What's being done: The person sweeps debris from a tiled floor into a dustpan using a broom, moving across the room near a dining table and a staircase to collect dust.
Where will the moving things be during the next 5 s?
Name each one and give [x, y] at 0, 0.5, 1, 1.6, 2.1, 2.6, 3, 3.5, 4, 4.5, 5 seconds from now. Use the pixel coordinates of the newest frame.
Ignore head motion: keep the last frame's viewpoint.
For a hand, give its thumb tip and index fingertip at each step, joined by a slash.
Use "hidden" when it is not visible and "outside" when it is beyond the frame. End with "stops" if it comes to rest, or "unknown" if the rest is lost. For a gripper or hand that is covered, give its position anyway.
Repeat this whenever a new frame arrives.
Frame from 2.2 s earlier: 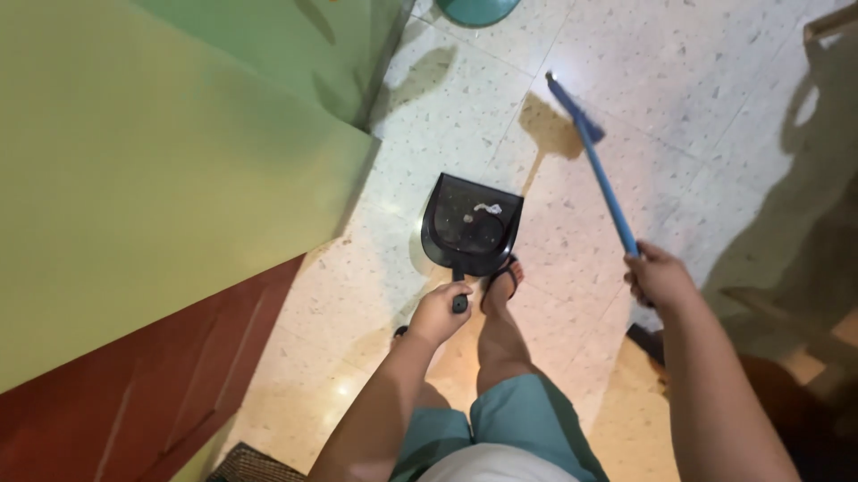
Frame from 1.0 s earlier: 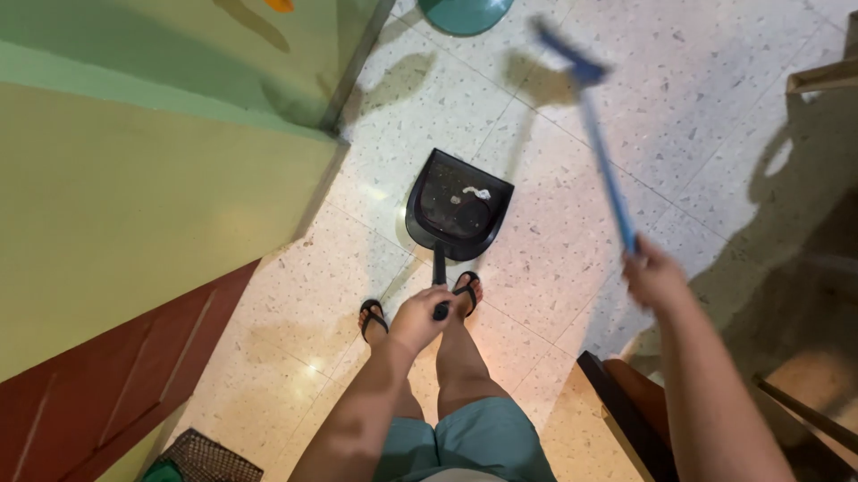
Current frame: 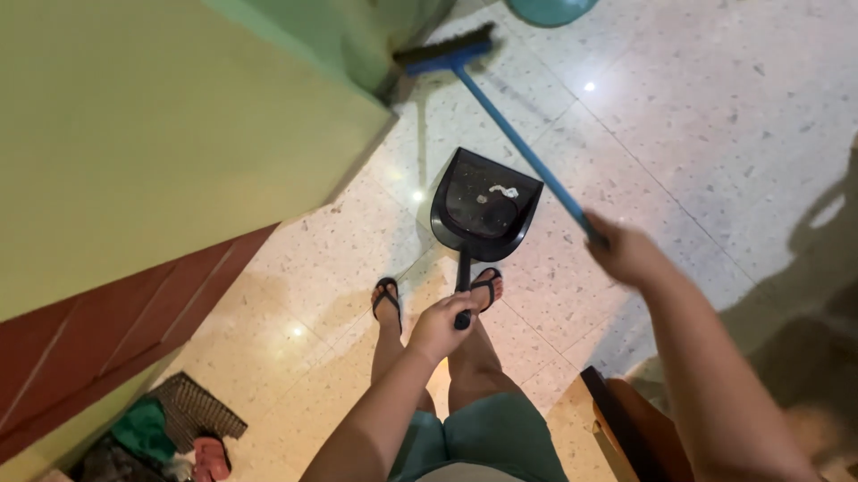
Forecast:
blue broom: [507, 129] [488, 148] [502, 79] [536, 191] [575, 185] [559, 253] [609, 241] [471, 285] [552, 307] [521, 358] [648, 468]
black long-handled dustpan: [483, 210] [436, 223] [433, 224] [439, 223] [455, 233] [468, 241] [452, 243] [442, 239] [457, 244] [445, 288] [494, 370]
left hand: [474, 319]/[473, 307] [449, 322]/[445, 310] [447, 330]/[442, 318] [454, 332]/[452, 320] [437, 338]/[435, 321] [426, 335]/[428, 317] [383, 309]/[393, 293] [365, 295]/[380, 281] [367, 298]/[383, 285] [401, 328]/[412, 312] [458, 371]/[464, 352]
right hand: [584, 241]/[584, 208] [552, 247]/[552, 220] [558, 178]/[561, 153] [603, 309]/[607, 285] [567, 297]/[584, 275] [581, 400]/[588, 376] [573, 330]/[587, 324] [444, 404]/[463, 381] [486, 368]/[509, 359] [468, 479]/[490, 455] outside

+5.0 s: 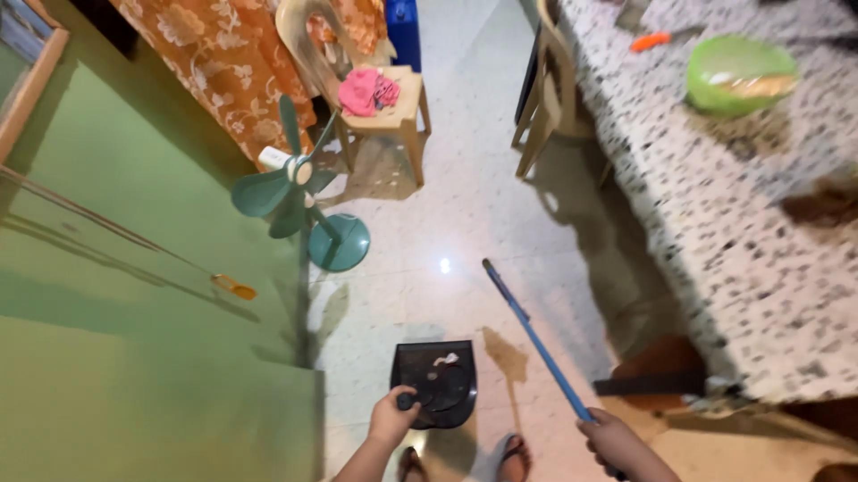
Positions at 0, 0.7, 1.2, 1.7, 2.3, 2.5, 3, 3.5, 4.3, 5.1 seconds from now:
blue broom: [535, 340] [553, 270] [501, 200] [509, 161] [494, 139] [489, 131] [483, 117] [483, 189] [491, 183] [395, 171]
black long-handled dustpan: [434, 384] [465, 305] [436, 238] [439, 211] [454, 180] [452, 177] [447, 180] [445, 173] [448, 185] [418, 217]
left hand: [418, 404]/[412, 393] [447, 330]/[439, 320] [421, 257]/[416, 251] [438, 229]/[430, 227] [470, 199]/[462, 198] [472, 194]/[464, 195] [473, 201]/[467, 198] [476, 193]/[472, 193] [471, 218]/[468, 213] [449, 245]/[443, 242]
right hand: [580, 420]/[578, 417] [613, 337]/[610, 342] [544, 250]/[545, 256] [548, 184]/[550, 196] [536, 140]/[538, 150] [530, 135]/[534, 142] [507, 140]/[508, 143] [537, 210]/[532, 204] [535, 213]/[534, 205] [441, 189]/[436, 183]

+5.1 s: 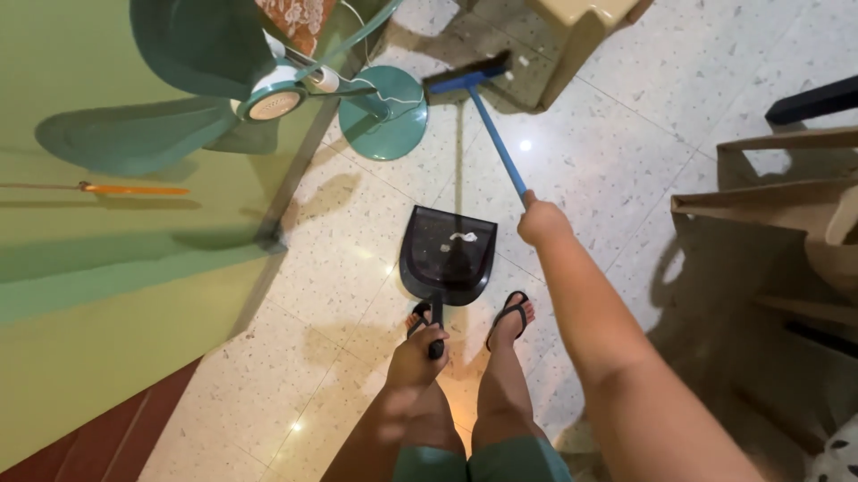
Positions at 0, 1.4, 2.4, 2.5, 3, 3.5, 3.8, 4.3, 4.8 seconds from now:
blue broom: [489, 127] [498, 255] [573, 256] [574, 257] [678, 212] [576, 310] [654, 325] [547, 336] [619, 276]
black long-handled dustpan: [448, 258] [440, 254] [522, 247] [524, 246] [542, 248] [536, 267] [523, 285] [499, 292] [479, 286]
left hand: [447, 349]/[443, 335] [450, 351]/[451, 332] [496, 338]/[502, 321] [497, 338]/[505, 321] [496, 335]/[506, 316] [490, 339]/[498, 323] [464, 349]/[472, 337] [439, 359]/[449, 347] [418, 363]/[428, 345]
right hand: [528, 217]/[532, 193] [562, 368]/[564, 342] [594, 364]/[603, 339] [612, 380]/[617, 357] [654, 302]/[668, 288] [592, 450]/[599, 430] [612, 411]/[627, 399] [509, 425]/[517, 408] [579, 357]/[585, 348]

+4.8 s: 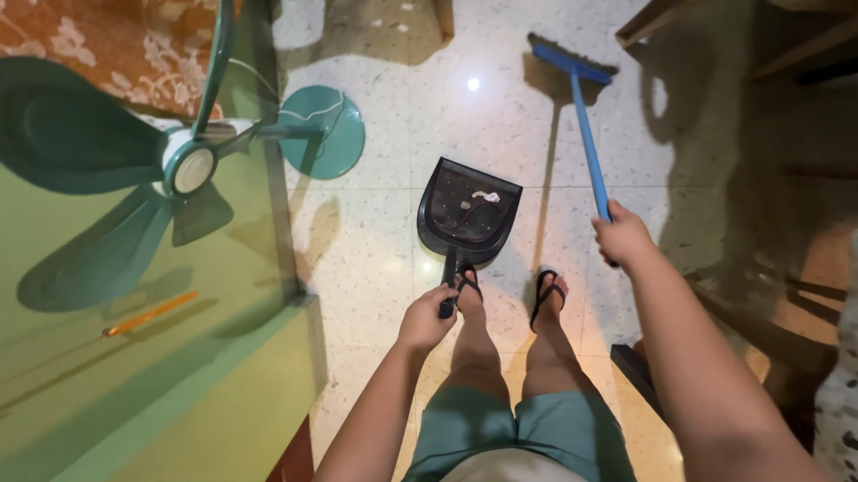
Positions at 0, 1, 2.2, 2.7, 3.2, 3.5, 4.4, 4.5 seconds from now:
blue broom: [585, 127] [478, 166] [419, 88] [302, 9] [356, 36] [435, 94] [423, 83] [440, 129]
black long-handled dustpan: [466, 216] [395, 229] [382, 129] [381, 135] [382, 139] [381, 136] [387, 179] [392, 186]
left hand: [454, 311]/[454, 291] [409, 312]/[404, 298] [444, 204]/[433, 195] [450, 210]/[441, 204] [456, 214]/[446, 201] [455, 209]/[447, 202] [443, 255]/[431, 245] [447, 262]/[435, 252]
right hand: [593, 220]/[596, 211] [508, 252]/[520, 230] [513, 129]/[507, 113] [394, 37]/[384, 17] [455, 61]/[446, 45] [543, 133]/[537, 114] [507, 148]/[502, 125] [532, 194]/[522, 170]

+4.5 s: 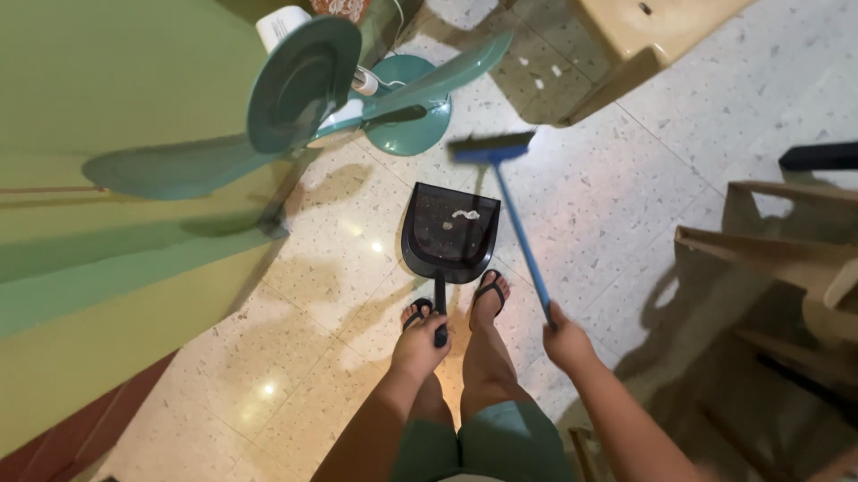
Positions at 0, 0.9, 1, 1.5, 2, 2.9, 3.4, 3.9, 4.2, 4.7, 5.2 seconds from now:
blue broom: [515, 214] [496, 218] [483, 245] [572, 248] [510, 310] [483, 318] [640, 265] [688, 213] [617, 298] [739, 218] [604, 308]
black long-handled dustpan: [449, 237] [401, 277] [402, 279] [437, 289] [460, 285] [429, 297] [517, 289] [586, 258] [592, 261] [587, 273] [551, 287]
left hand: [449, 336]/[444, 318] [392, 362]/[392, 342] [393, 362]/[393, 342] [418, 376]/[423, 361] [433, 378]/[440, 361] [401, 382]/[409, 365] [482, 377]/[492, 364] [557, 352]/[560, 335] [561, 348]/[566, 336] [548, 366]/[557, 354] [513, 374]/[520, 361]
right hand: [547, 324]/[552, 298] [493, 309]/[504, 292] [488, 350]/[500, 331] [566, 346]/[583, 328] [529, 428]/[536, 405] [515, 431]/[518, 403] [633, 369]/[645, 350] [661, 293]/[666, 283] [634, 401]/[636, 377] [699, 299]/[713, 287] [624, 418]/[628, 394]

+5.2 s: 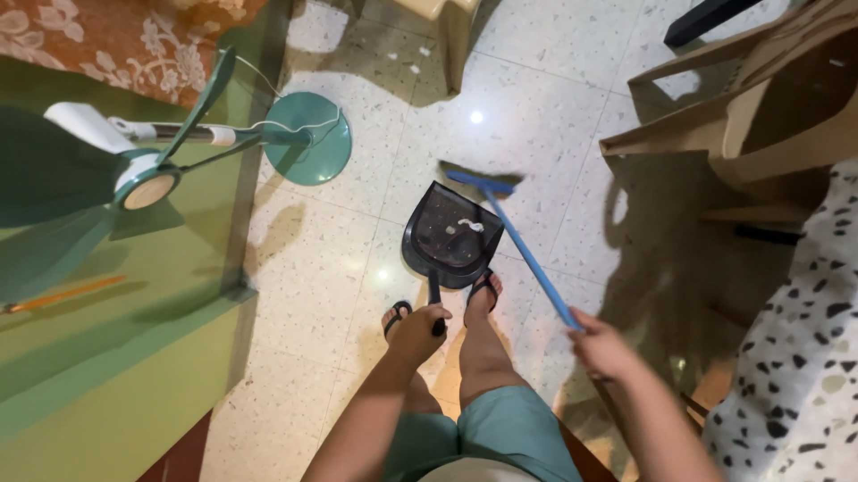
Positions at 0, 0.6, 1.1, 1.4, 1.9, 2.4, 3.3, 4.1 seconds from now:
blue broom: [517, 240] [387, 142] [447, 239] [516, 189] [503, 82] [518, 193] [483, 265] [570, 309]
black long-handled dustpan: [450, 240] [384, 259] [371, 264] [407, 244] [451, 216] [452, 224] [384, 300] [447, 325]
left hand: [445, 330]/[448, 317] [397, 352]/[396, 339] [407, 345]/[406, 328] [431, 330]/[431, 314] [472, 312]/[471, 297] [466, 314]/[469, 301] [371, 383]/[376, 369] [409, 407]/[417, 394]
right hand: [567, 333]/[570, 310] [437, 221]/[444, 198] [512, 328]/[515, 304] [559, 290]/[568, 270] [534, 161]/[545, 143] [555, 297]/[559, 272] [468, 355]/[484, 340] [536, 381]/[547, 368]

